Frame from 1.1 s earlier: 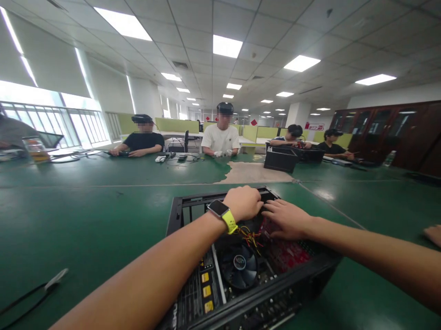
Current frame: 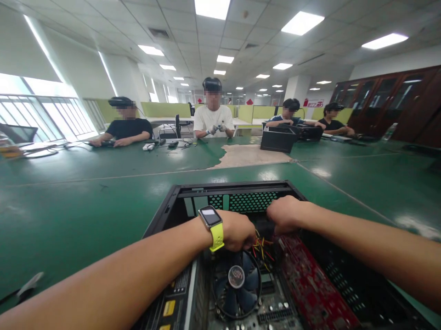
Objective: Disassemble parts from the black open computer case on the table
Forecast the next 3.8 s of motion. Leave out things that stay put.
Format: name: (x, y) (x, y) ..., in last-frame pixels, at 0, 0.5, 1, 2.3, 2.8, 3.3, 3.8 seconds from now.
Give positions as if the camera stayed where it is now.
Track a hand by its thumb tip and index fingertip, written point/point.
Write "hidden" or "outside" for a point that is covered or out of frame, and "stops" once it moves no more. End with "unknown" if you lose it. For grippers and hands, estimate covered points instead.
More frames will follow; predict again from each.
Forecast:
round black CPU cooler fan: (236, 278) (234, 217) (243, 297) stops
red graphics card: (310, 280) (307, 212) (315, 269) stops
yellow, red and black power cable bundle: (261, 249) (261, 249) (261, 249) (159, 191) (171, 207) (172, 200) (174, 192)
green RAM stick: hidden hidden hidden (216, 223) (218, 227) (221, 231) (226, 237)
left hand: (237, 248)/(246, 254) (228, 193)/(235, 196) (228, 214)/(229, 215) (155, 176)/(136, 163) (164, 189)/(171, 187) unknown
right hand: (278, 232)/(277, 224) (286, 174)/(301, 173) (260, 230)/(266, 219) (235, 234)/(231, 224) (239, 233)/(237, 228) (240, 230)/(238, 226) (239, 226)/(238, 228)

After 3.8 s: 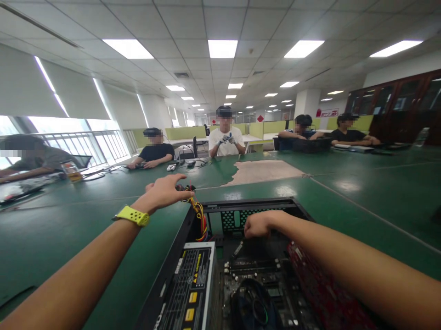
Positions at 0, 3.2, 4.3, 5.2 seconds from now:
black open computer case: (248, 273) (225, 241) (240, 180) hidden
yellow, red and black power cable bundle: (196, 207) (215, 193) stops
green RAM stick: (238, 248) (201, 202) (113, 242) (232, 296)
left hand: (196, 191)/(189, 178) (190, 203)/(188, 209) (100, 242)/(103, 253) (216, 267)/(223, 267)

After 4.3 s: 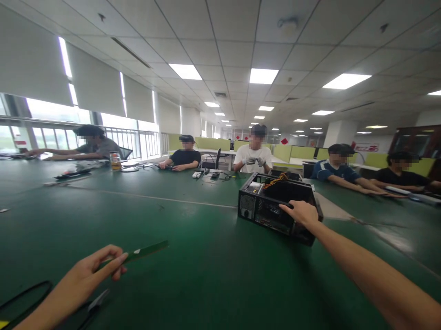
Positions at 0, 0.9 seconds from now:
green RAM stick: (136, 253) outside
left hand: (125, 250)/(124, 264) outside

